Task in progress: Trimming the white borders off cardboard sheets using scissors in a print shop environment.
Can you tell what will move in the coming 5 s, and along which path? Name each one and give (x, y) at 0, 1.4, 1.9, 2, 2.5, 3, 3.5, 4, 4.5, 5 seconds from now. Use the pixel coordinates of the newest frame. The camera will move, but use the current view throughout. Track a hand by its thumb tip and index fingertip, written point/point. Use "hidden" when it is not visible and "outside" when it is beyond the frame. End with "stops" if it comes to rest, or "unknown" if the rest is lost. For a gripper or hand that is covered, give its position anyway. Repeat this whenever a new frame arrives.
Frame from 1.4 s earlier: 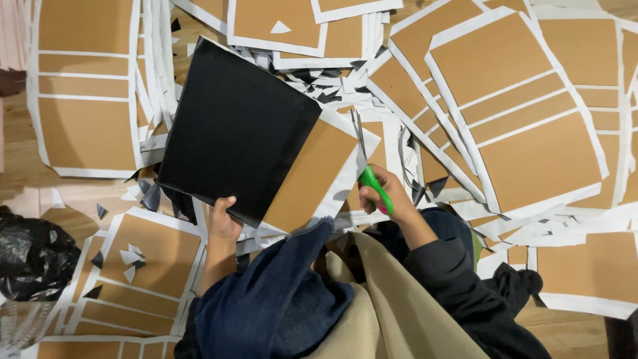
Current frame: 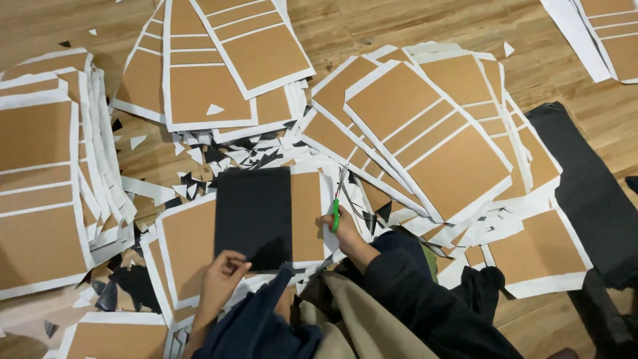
green-handled scissors: (336, 202) (317, 239) (344, 216) (343, 213) (337, 213) (338, 211) (330, 210) (356, 196) (305, 223) (320, 220)
black-backed cardboard sheet with white border: (271, 217) (286, 217) (246, 233) (251, 236) (248, 240) (251, 240) (255, 241) (284, 196) (230, 207) (197, 209)
left hand: (249, 265)/(244, 261) (245, 254)/(260, 233) (176, 250)/(179, 248) (183, 252)/(183, 252) (181, 253)/(183, 248) (184, 253)/(185, 248) (192, 252)/(193, 245) (179, 239)/(193, 232) (258, 236)/(271, 255) (193, 273)/(174, 252)
right hand: (319, 218)/(325, 208) (297, 238)/(295, 222) (346, 249)/(332, 222) (349, 247)/(339, 224) (344, 247)/(336, 227) (344, 244)/(338, 225) (319, 231)/(325, 225) (335, 195)/(335, 191) (275, 236)/(282, 231) (324, 250)/(307, 226)

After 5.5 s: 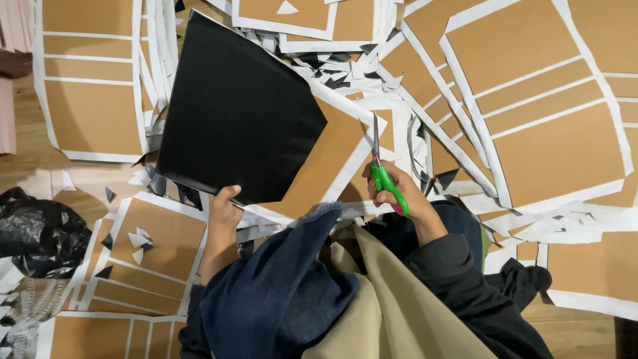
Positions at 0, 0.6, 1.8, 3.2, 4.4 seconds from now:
green-handled scissors: (378, 168) (382, 168) (379, 163) outside (518, 229)
black-backed cardboard sheet with white border: (261, 125) (271, 132) (291, 135) (531, 76) (536, 80)
left hand: (242, 190)/(226, 159) (249, 193)/(238, 165) (272, 188)/(274, 170) (269, 180)/(275, 176) (280, 201)/(280, 181)
right hand: (376, 199)/(364, 174) (373, 196)/(370, 178) (349, 166)/(357, 150) (591, 162)/(622, 159) (485, 236)/(521, 241)

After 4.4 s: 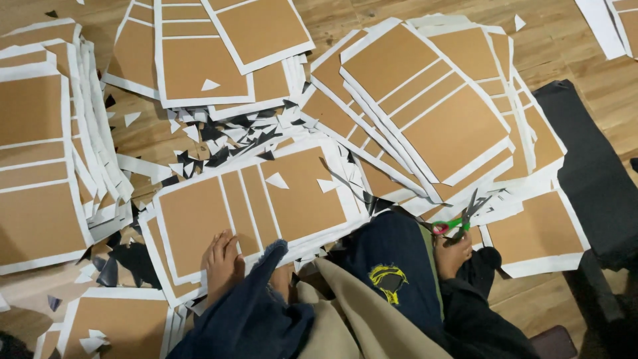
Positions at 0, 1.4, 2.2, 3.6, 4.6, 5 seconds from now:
green-handled scissors: (461, 221) (308, 196) (309, 189) (332, 177) (333, 174) (335, 179)
black-backed cardboard sheet with white border: (254, 207) (254, 207) (254, 207) (254, 207) (254, 207) (283, 203)
left hand: (242, 257)/(238, 237) (186, 266)/(181, 262) (264, 229)/(255, 207) (176, 256)/(170, 261) (175, 221)/(175, 223) (260, 222)/(240, 209)
right hand: (437, 236)/(466, 231) (310, 215)/(313, 188) (316, 209)/(318, 181) (326, 199)/(339, 176) (327, 198)/(341, 176) (333, 191)/(342, 175)

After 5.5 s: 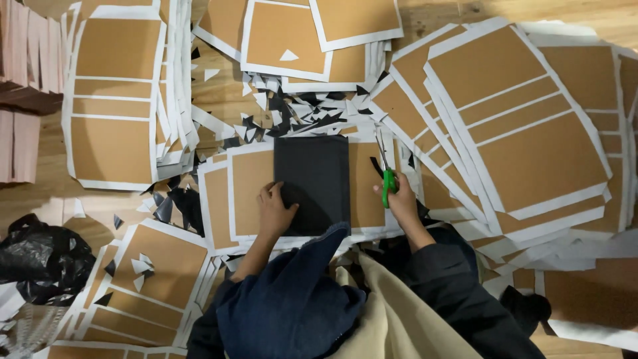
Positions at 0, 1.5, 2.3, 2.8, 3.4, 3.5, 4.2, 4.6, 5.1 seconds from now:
green-handled scissors: (387, 173) (381, 179) (371, 190) (397, 176) (375, 186) (373, 186) (379, 201) (374, 202) (373, 197)
black-backed cardboard sheet with white border: (329, 185) (339, 186) (343, 183) (329, 197) (310, 208) (310, 208) (292, 198) stops
left hand: (296, 206)/(281, 184) (304, 197)/(285, 186) (311, 174)/(291, 136) (272, 184)/(266, 186) (261, 214)/(264, 203) (290, 192)/(278, 196) (239, 188)/(239, 188) (239, 190)/(240, 193) (243, 188)/(246, 192)
right hand: (371, 187)/(391, 172) (367, 194)/(381, 173) (366, 195)/(378, 182) (389, 196)/(400, 179) (368, 200)/(376, 186) (362, 203)/(374, 186) (383, 218)/(374, 204) (377, 221)/(370, 203) (373, 218)/(367, 200)

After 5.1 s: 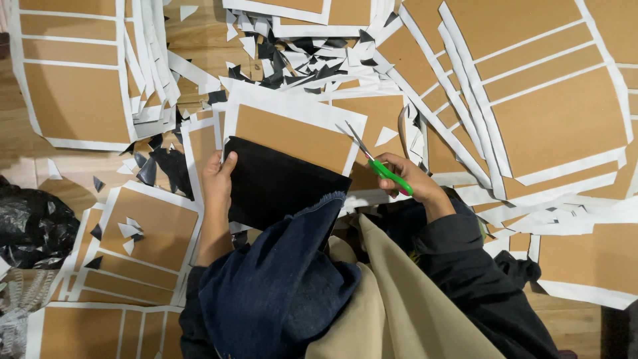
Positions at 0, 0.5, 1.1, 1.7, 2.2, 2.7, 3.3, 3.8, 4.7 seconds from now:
green-handled scissors: (375, 163) (374, 163) (370, 153) (415, 145) (372, 150) (374, 165) stops
black-backed cardboard sheet with white border: (291, 162) (291, 161) (300, 163) (335, 122) (276, 81) (262, 113) (261, 114) (267, 119) (277, 123)
left hand: (232, 151)/(235, 155) (233, 151)/(236, 156) (243, 153)/(244, 155) (270, 152)/(266, 124) (266, 136)/(268, 135) (219, 173)/(221, 141) (218, 177)/(221, 148) (225, 179)/(227, 151) (234, 177)/(239, 152)
right hand: (375, 185)/(368, 165) (375, 187)/(370, 166) (359, 168)/(364, 160) (389, 149)/(385, 142) (356, 158)/(357, 152) (367, 196)/(362, 169) (365, 192)/(363, 175) (366, 189)/(368, 174) (365, 183)/(365, 171)

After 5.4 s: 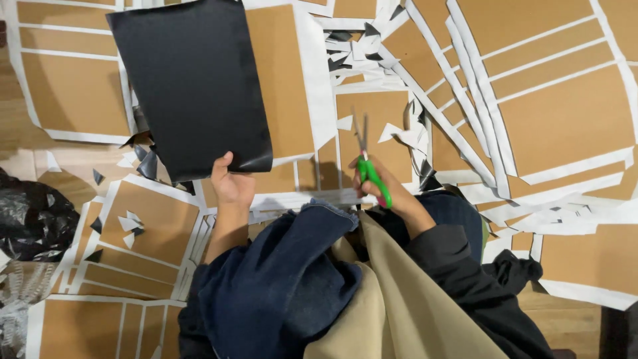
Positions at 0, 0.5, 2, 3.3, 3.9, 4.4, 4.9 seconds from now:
green-handled scissors: (365, 162) (353, 164) (374, 154) (403, 138) (388, 142) (441, 128) (375, 153)
black-backed cardboard sheet with white border: (221, 88) (244, 90) (277, 100) (312, 122) (313, 128) (330, 123) (346, 105)
left hand: (227, 152)/(230, 130) (250, 154)/(253, 135) (275, 170)/(281, 151) (285, 191)/(291, 172) (292, 183)/(297, 157) (254, 158)/(254, 151) (320, 180)/(309, 148)
right hand: (361, 186)/(352, 166) (347, 189)/(340, 172) (358, 170)/(367, 170) (375, 142)/(385, 151) (364, 157)/(377, 149) (404, 148)/(420, 128) (358, 184)/(357, 151)

